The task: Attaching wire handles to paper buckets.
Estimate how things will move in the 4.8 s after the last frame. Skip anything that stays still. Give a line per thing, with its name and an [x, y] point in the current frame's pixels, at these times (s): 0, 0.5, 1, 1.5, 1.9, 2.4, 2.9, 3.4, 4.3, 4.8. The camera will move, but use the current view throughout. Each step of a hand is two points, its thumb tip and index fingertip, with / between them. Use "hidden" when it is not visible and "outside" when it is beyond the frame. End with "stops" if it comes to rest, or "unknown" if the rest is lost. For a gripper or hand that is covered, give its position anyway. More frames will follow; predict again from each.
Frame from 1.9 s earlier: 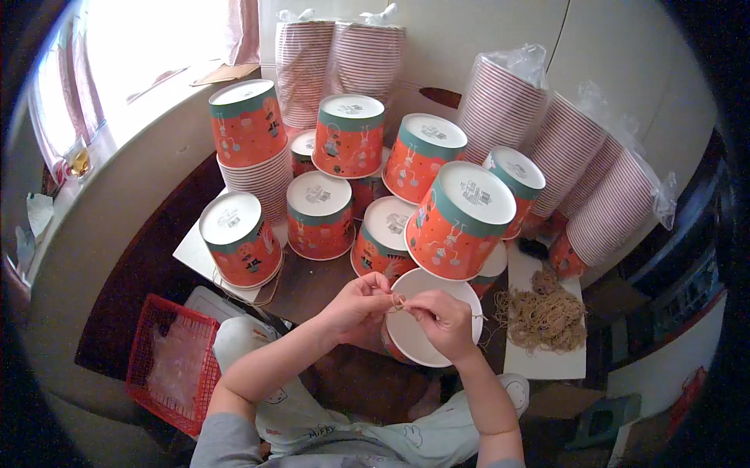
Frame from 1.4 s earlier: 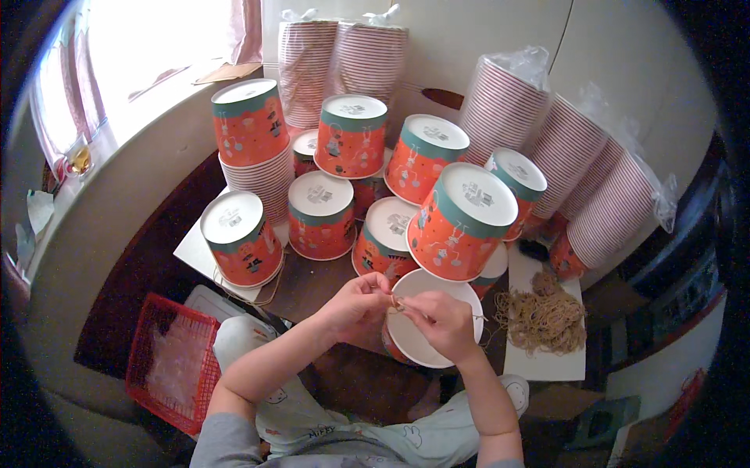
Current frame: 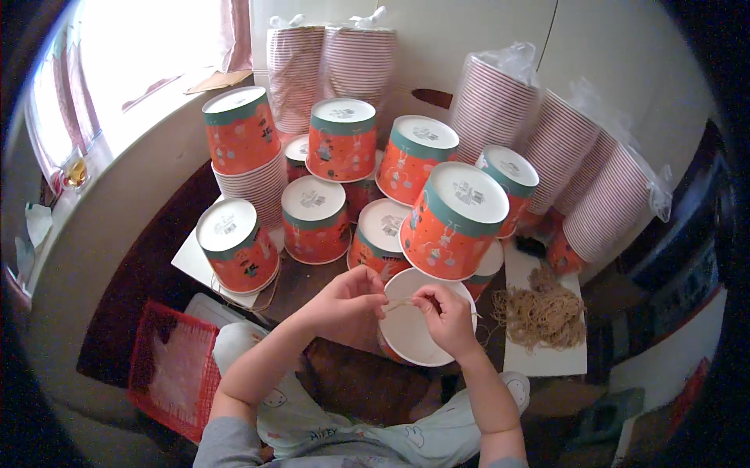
left hand: [383, 297]/[379, 289] [387, 306]/[386, 303] [389, 303]/[391, 298] [394, 310]/[395, 302] [393, 302]/[392, 295] [396, 306]/[395, 294] [398, 307]/[398, 305] [394, 297]/[395, 295] [385, 294]/[388, 288] [389, 314]/[388, 309]
right hand: [413, 301]/[419, 296] [411, 305]/[418, 299] [413, 302]/[422, 293] [405, 309]/[412, 305] [415, 303]/[422, 302] [412, 307]/[417, 304] [415, 309]/[422, 302] [409, 315]/[412, 299] [407, 315]/[407, 309] [410, 315]/[416, 313]

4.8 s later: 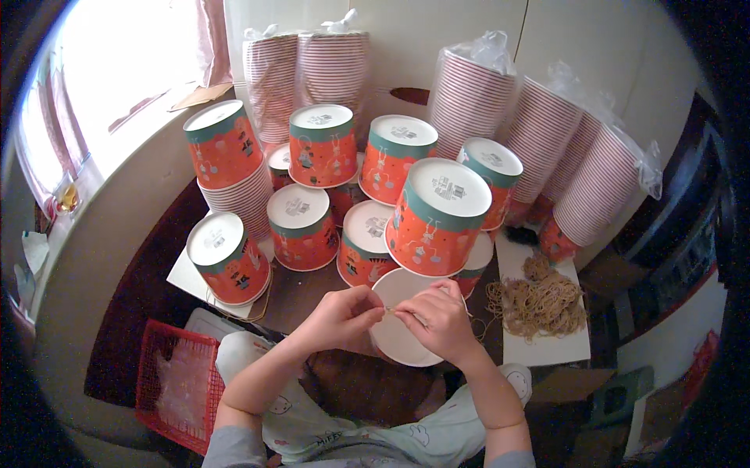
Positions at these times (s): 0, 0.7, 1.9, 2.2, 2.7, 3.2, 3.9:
left hand: [379, 315]/[378, 310] [387, 311]/[386, 305] [394, 312]/[393, 309] [389, 311]/[387, 317] [386, 308]/[384, 312] stops
right hand: [399, 315]/[405, 312] [399, 316]/[404, 308] [395, 315]/[397, 309] [399, 314]/[404, 306] [406, 313]/[409, 301] [406, 313]/[404, 307] [411, 308]/[415, 294]

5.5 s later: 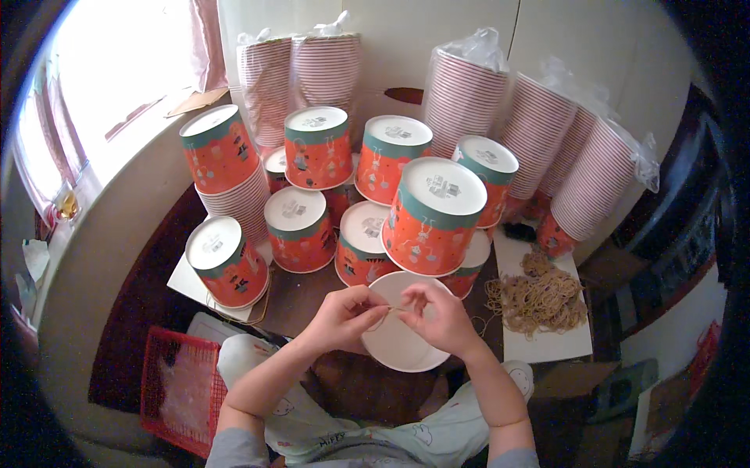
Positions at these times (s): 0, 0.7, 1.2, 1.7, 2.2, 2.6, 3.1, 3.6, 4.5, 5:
orange paper bucket: [409, 323] [401, 328] [404, 324] [407, 324] [411, 322] [410, 322] [408, 322] [407, 320] [410, 320] [283, 269]
piece of brown twine: [395, 308] [402, 295] [417, 287] [418, 289] [415, 280] [410, 275] [469, 292] [471, 291] [472, 299] [358, 375]
left hand: [383, 312]/[382, 310] [363, 307]/[364, 303] [376, 316]/[378, 298] [394, 311]/[392, 304] [379, 293]/[385, 291] [370, 288]/[369, 288] [349, 302]/[349, 303] [353, 311]/[349, 309] [372, 279]/[366, 279] [235, 288]/[232, 284]
right hand: [404, 308]/[412, 299] [430, 289]/[429, 290] [444, 277]/[434, 284] [455, 272]/[444, 277] [449, 274]/[441, 282] [447, 279]/[440, 286] [479, 266]/[474, 270] [495, 259]/[493, 263] [492, 262]/[492, 265] [393, 393]/[391, 385]

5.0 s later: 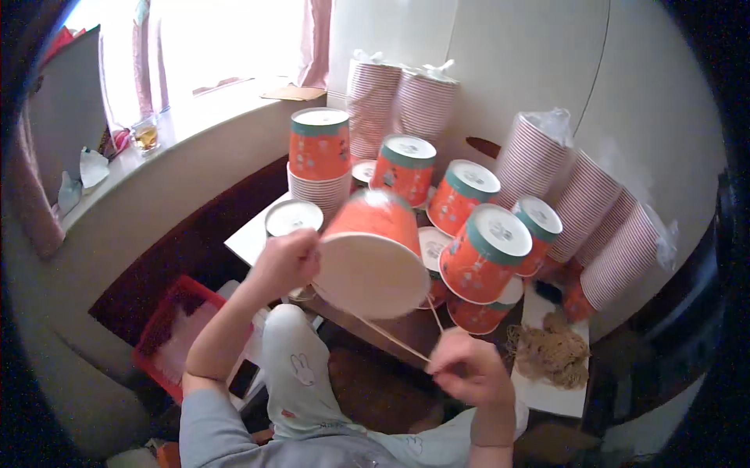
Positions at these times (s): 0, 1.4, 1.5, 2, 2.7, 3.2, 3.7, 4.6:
orange paper bucket: [370, 255] [302, 237] stops
orange paper bucket: [484, 254] [484, 254] [484, 254] [484, 254] [484, 254] [484, 254] [487, 251] [439, 347]
piece of brown twine: [410, 349] [281, 295] [278, 292] [295, 300] [311, 297] hidden hidden [326, 289]
left hand: [317, 260]/[315, 255] [279, 274]/[278, 272] [273, 272]/[269, 266] [268, 276]/[259, 266] [292, 252]/[296, 240] [416, 246]/[428, 220] [469, 222]/[471, 217] [425, 300]/[430, 301]
right hand: [432, 371]/[435, 360] [289, 304]/[280, 298] [287, 303]/[279, 298] [318, 297]/[316, 292] [324, 314]/[318, 302] [393, 365]/[385, 354] [503, 321]/[509, 308] [497, 341]/[500, 305]

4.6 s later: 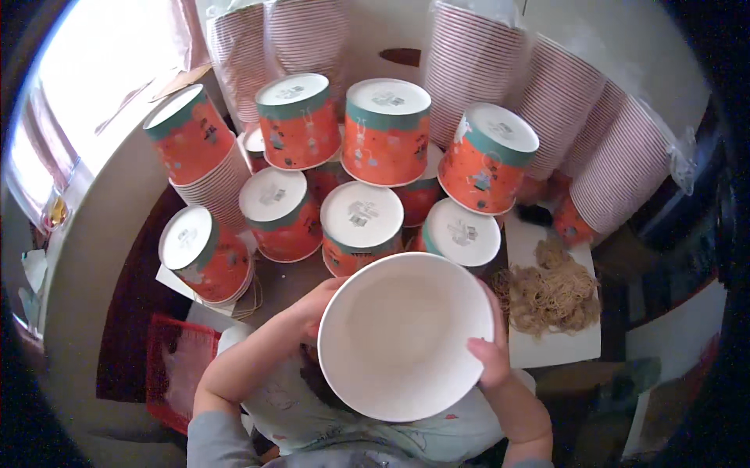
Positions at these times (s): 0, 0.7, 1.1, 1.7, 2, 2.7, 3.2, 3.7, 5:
orange paper bucket: [405, 336] [384, 327] [396, 327] [408, 323] [427, 333] stops
piece of brown twine: hidden [475, 328] [473, 330] [432, 329] [383, 324] [380, 326] [377, 326] [376, 327] [367, 322]
left hand: [368, 286]/[379, 280] [346, 302]/[345, 292] [351, 298]/[351, 290] [353, 289]/[362, 287] [364, 308]/[378, 307] [365, 312]/[379, 310] [353, 328]/[374, 312] [355, 331]/[375, 312] [344, 319]/[345, 315]
right hand: [471, 345]/[470, 278] [466, 309]/[463, 303] [474, 347]/[474, 342] [439, 325]/[441, 321] [389, 325]/[386, 319] [386, 328]/[387, 324] [384, 330]/[386, 325] [382, 329]/[386, 327] [388, 334]/[387, 324]

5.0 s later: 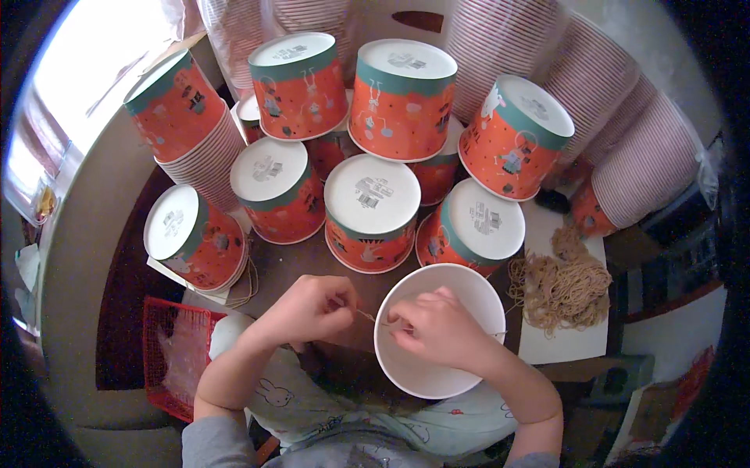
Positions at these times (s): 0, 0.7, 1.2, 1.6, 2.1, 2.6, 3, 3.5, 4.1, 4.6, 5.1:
piece of brown twine: [373, 318] [389, 292] [395, 300] [402, 298] [395, 307] [390, 315] [385, 323] stops
left hand: [346, 315]/[348, 309] [363, 292]/[368, 293] [388, 313]/[390, 310] [395, 312]/[396, 310] [391, 308]/[397, 315] [385, 317]/[387, 319] [385, 326]/[383, 311] [373, 318]/[364, 302] [364, 321]/[373, 312] [373, 333]/[380, 317] [379, 324]/[381, 315]
right hand: [395, 331]/[394, 319] [393, 325]/[395, 294] [407, 294]/[401, 293] [411, 290]/[405, 270] [407, 309]/[413, 305] [380, 354]/[394, 350] [385, 335]/[392, 318] [392, 330]/[398, 324] [393, 327]/[398, 323] [391, 327]/[398, 321] [391, 324]/[398, 317]

